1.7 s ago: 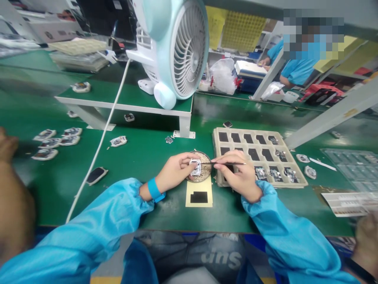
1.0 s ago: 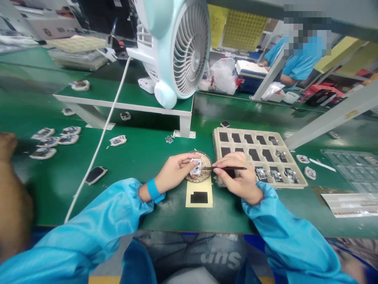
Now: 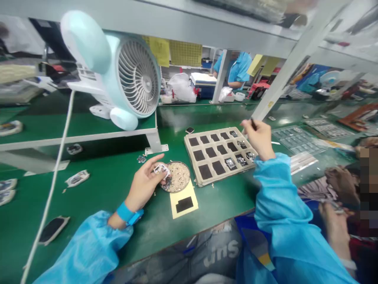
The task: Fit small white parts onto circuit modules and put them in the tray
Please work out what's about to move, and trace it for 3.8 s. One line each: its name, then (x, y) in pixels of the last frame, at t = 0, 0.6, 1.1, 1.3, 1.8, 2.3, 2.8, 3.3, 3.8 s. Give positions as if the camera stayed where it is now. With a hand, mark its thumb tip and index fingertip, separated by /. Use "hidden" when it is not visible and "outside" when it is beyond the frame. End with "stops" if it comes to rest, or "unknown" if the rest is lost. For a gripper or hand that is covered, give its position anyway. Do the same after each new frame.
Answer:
black tweezers: (253, 124) (247, 140) (219, 142) (193, 146) (187, 161) (184, 163) (186, 161) (185, 162) (184, 164)
white plastic housing: (162, 170) (167, 175) (162, 173) (162, 174) (169, 171) (168, 172) (170, 170) stops
small circuit board: hidden (241, 142) (210, 143) (183, 150) (170, 170) stops
left hand: (170, 172)/(163, 156) (171, 170)/(171, 166) (167, 166)/(165, 164) (166, 166)/(164, 165) (162, 168)/(168, 163) (161, 168)/(167, 163) (172, 178)/(170, 162) stops
right hand: (244, 122)/(242, 128) (241, 145)/(242, 141) (207, 145)/(205, 143) (181, 156)/(180, 152) (174, 170)/(179, 174) (172, 176)/(174, 176) (173, 173)/(179, 175) (173, 173)/(177, 174) (172, 172)/(178, 168)

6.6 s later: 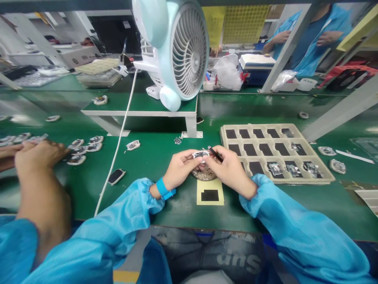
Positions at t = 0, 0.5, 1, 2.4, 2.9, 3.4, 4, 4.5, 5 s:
black tweezers: (216, 155) (227, 152) (217, 161) (240, 152) (243, 153) (225, 164) (217, 173) (218, 173) (235, 158)
white plastic housing: (201, 155) (204, 162) (203, 158) hidden hidden hidden hidden hidden hidden
white plastic housing: hidden hidden hidden hidden hidden hidden (195, 155) (196, 158) (200, 169)
small circuit board: (201, 154) (205, 161) (203, 158) hidden hidden hidden hidden hidden hidden
right hand: (206, 157)/(209, 160) (215, 152)/(214, 151) (210, 162)/(208, 158) (231, 149)/(227, 152) (245, 147)/(235, 157) (215, 170)/(215, 170) (209, 181)/(209, 178) (210, 179)/(211, 178) (223, 161)/(224, 160)

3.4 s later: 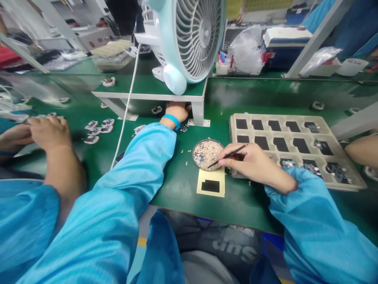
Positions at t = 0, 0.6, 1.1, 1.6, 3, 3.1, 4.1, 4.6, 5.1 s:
black tweezers: (228, 155) (219, 165) (220, 164) (240, 149) (226, 154) (226, 154) (229, 155) (229, 149) (370, 118)
white plastic housing: hidden (197, 143) (198, 147) (201, 159) (202, 157) (201, 157) (201, 153) (200, 151) (200, 145)
left hand: (191, 106)/(189, 104) (199, 140)/(204, 138) (202, 149)/(206, 139) (202, 154)/(208, 149) (204, 157)/(212, 149) (204, 157)/(212, 149) (202, 157)/(209, 144) (202, 147)/(209, 141) (202, 145)/(202, 133)
right hand: (217, 161)/(216, 161) (210, 171)/(210, 169) (211, 170)/(212, 169) (226, 152)/(227, 150) (217, 156)/(215, 156) (217, 156)/(215, 157) (216, 157)/(215, 155) (220, 154)/(223, 153) (356, 110)/(312, 120)

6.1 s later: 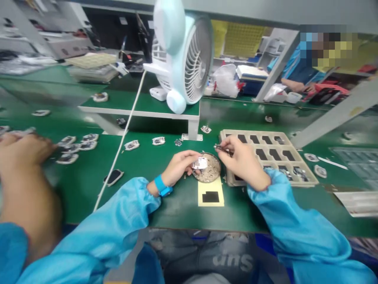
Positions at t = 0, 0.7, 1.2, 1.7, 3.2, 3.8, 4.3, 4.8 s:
black tweezers: (224, 149) (218, 156) (217, 155) (218, 161) (222, 159) (218, 163) (223, 158) (229, 154)
white plastic housing: (200, 163) (206, 159) (207, 159) (206, 161) (206, 164) (200, 161) (166, 127) hidden
small circuit board: (217, 148) (206, 159) (207, 159) (207, 160) (206, 163) (201, 160) (166, 126) hidden
left hand: (201, 156)/(202, 157) (202, 161)/(206, 151) (208, 165)/(208, 153) (210, 168)/(208, 154) (205, 167)/(208, 163) (196, 160)/(199, 157) (166, 128)/(164, 126) (166, 123)/(165, 120)
right hand: (220, 153)/(220, 147) (210, 160)/(213, 170) (211, 159)/(215, 169) (210, 164)/(213, 157) (214, 163)/(213, 161) (211, 166)/(209, 163) (220, 157)/(216, 157) (225, 153)/(221, 154)

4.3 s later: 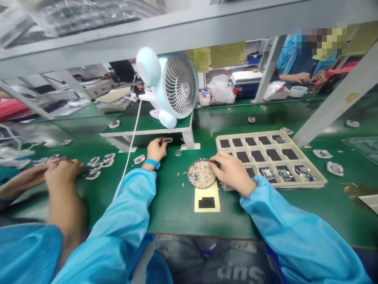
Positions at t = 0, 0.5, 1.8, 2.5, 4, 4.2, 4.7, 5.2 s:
black tweezers: (215, 163) (219, 159) (281, 134) (219, 169) (221, 178) (230, 161) (224, 166) (221, 168)
white plastic housing: hidden hidden hidden (193, 154) (205, 169) (205, 169) (200, 172) (201, 172)
left hand: (166, 141)/(166, 140) (166, 137)/(166, 134) (179, 141)/(172, 140) (198, 161)/(193, 148) (206, 177)/(208, 161) (207, 178)/(208, 161) (203, 171)/(203, 166) (203, 171)/(205, 166)
right hand: (211, 163)/(209, 163) (214, 159)/(211, 160) (309, 115)/(273, 125) (211, 167)/(213, 168) (216, 184)/(216, 183) (221, 167)/(223, 166) (215, 170)/(217, 168) (214, 170)/(214, 170)

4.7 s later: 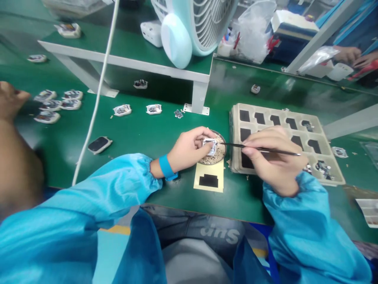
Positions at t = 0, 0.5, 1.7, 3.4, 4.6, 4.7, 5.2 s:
black tweezers: (259, 148) (248, 148) (250, 146) (280, 103) (242, 131) (242, 131) (238, 132)
white plastic housing: (209, 146) (210, 146) (212, 142) (209, 141) (214, 131) stops
left hand: (215, 145)/(215, 139) (214, 145)/(216, 139) (215, 138)/(217, 132) (220, 142)/(214, 134) (215, 138)/(217, 120) stops
right hand: (242, 150)/(245, 148) (234, 149)/(235, 148) (236, 147)/(238, 146) (267, 112)/(265, 109) (219, 136)/(224, 141) (219, 135)/(224, 141) (217, 136)/(224, 135)

